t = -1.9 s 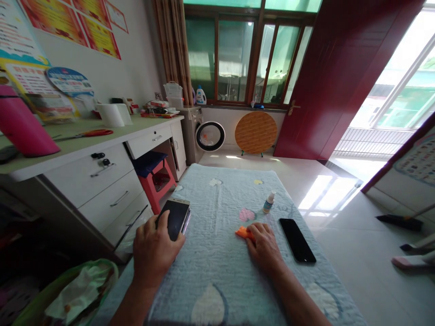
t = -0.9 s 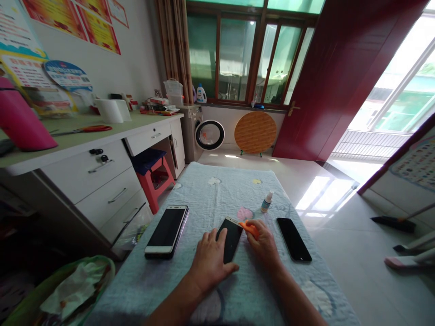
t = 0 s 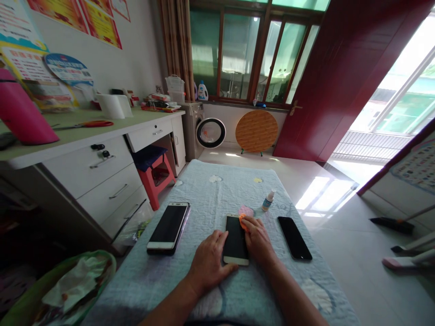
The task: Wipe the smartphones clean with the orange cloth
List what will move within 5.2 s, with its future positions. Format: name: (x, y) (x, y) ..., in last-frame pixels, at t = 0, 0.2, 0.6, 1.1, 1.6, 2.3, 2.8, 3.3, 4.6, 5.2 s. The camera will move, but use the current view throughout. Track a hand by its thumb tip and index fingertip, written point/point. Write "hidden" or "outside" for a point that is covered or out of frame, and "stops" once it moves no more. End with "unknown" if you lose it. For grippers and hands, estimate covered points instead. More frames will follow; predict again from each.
gold-edged smartphone with black screen: (236, 240) (236, 240) (236, 238) (236, 240) (238, 238) (236, 242) (237, 238) (236, 238) (235, 232) (234, 228)
orange cloth: (243, 221) (243, 228) (240, 253) (241, 239) (242, 218) (225, 217) (241, 215) (235, 216) (225, 248) (224, 233)
left hand: (236, 267)/(230, 234) (238, 266)/(230, 233) (236, 265)/(230, 233) (237, 267)/(231, 234) (232, 265)/(231, 237) (234, 265)/(232, 237) (233, 265)/(230, 236) (228, 263)/(230, 238) (223, 257)/(228, 230) (223, 252)/(224, 229)
right hand: (249, 232)/(237, 221) (250, 241)/(236, 230) (244, 266)/(232, 263) (240, 238)/(236, 245) (243, 217)/(239, 222) (226, 215)/(222, 221) (242, 214)/(238, 217) (235, 214)/(230, 217) (228, 259)/(226, 268) (228, 235)/(223, 241)

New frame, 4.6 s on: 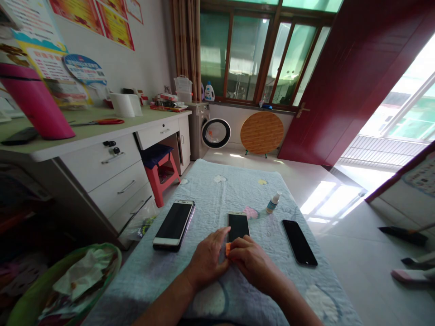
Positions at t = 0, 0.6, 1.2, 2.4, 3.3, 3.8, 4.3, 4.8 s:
orange cloth: (229, 248) (228, 233) (240, 213) (229, 216) (244, 219) (239, 260) (237, 220) (247, 225)
left hand: (227, 257)/(232, 230) (227, 252)/(228, 229) (229, 254)/(233, 247) (236, 264)/(240, 254) (236, 265)/(239, 254) stops
right hand: (232, 259)/(229, 268) (232, 235)/(226, 241) (241, 215)/(236, 214) (229, 215)/(226, 221) (245, 220)/(242, 225) (243, 261)/(242, 273) (239, 221)/(235, 225) (248, 226)/(243, 228)

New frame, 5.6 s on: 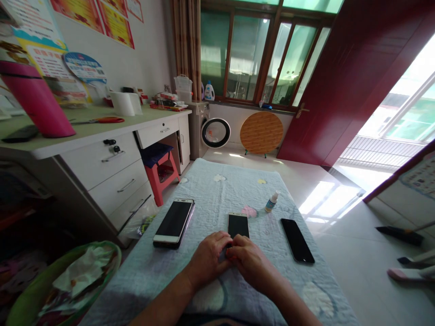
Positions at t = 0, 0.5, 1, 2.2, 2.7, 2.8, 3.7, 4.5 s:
orange cloth: (230, 257) (243, 251) (227, 256) (241, 217) (246, 218) (252, 218) (248, 231) (246, 220)
left hand: (235, 261)/(236, 247) (228, 261)/(236, 245) (220, 261)/(234, 239) (237, 262)/(244, 262) (233, 256)/(238, 261) (233, 256)/(239, 258) (235, 251)/(239, 250) (233, 251)/(240, 248)
right hand: (233, 256)/(231, 267) (244, 253)/(245, 265) (229, 259)/(227, 269) (241, 216)/(237, 220) (247, 221)/(242, 222) (252, 218)/(247, 217) (250, 231)/(244, 228) (247, 218)/(243, 220)

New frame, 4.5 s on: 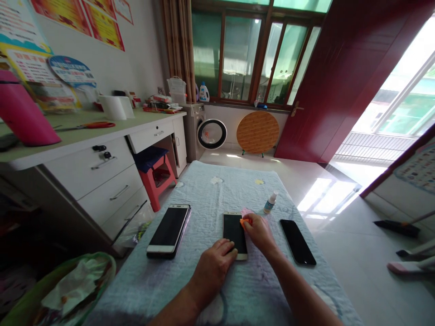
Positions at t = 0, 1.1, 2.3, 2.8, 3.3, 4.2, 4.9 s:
orange cloth: (245, 223) (249, 258) (245, 215) (248, 233) (253, 263) (235, 210) (234, 211)
right hand: (245, 221)/(241, 223) (250, 259)/(244, 261) (246, 215)/(243, 215) (248, 232)/(244, 233) (253, 264)/(247, 267) (238, 212)/(232, 212) (238, 211)/(231, 212)

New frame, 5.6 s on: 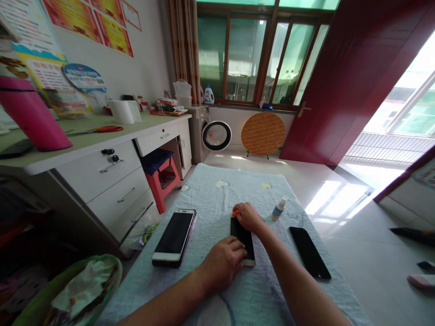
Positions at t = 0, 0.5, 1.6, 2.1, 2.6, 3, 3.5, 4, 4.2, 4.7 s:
gold-edged smartphone with black screen: (242, 239) (245, 235) (244, 232) (244, 232) (243, 230) (243, 230) (245, 230) (247, 234) (247, 234) (240, 231)
orange cloth: (237, 213) (240, 211) (252, 213) (258, 238) (261, 247) (263, 237) (266, 229) (272, 233) (271, 234) (266, 221)
left hand: (244, 266)/(249, 260) (244, 267)/(253, 253) (250, 259)/(256, 247) (250, 256)/(251, 250) (250, 254)/(248, 241) (234, 240)/(238, 236) (235, 241)/(244, 231) (232, 238)/(230, 219) (236, 242)/(231, 223) (242, 244)/(239, 222)
right hand: (240, 213)/(233, 214) (243, 211)/(238, 212) (254, 213)/(250, 215) (259, 241)/(254, 240) (263, 247)/(257, 249) (264, 235)/(260, 237) (265, 228)/(261, 229) (272, 233)/(269, 236) (272, 234)/(270, 237) (265, 218)/(262, 219)

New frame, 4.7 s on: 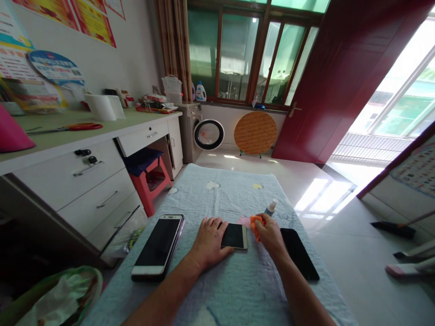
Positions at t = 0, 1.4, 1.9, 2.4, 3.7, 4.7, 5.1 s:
orange cloth: (256, 224) (250, 226) (255, 237) (250, 224) (255, 230) (249, 237) (247, 227)
right hand: (256, 221)/(252, 222) (251, 221)/(247, 222) (255, 232)/(252, 237) (249, 219)/(246, 220) (256, 225)/(252, 223) (249, 235)/(244, 235) (247, 224)/(243, 222)

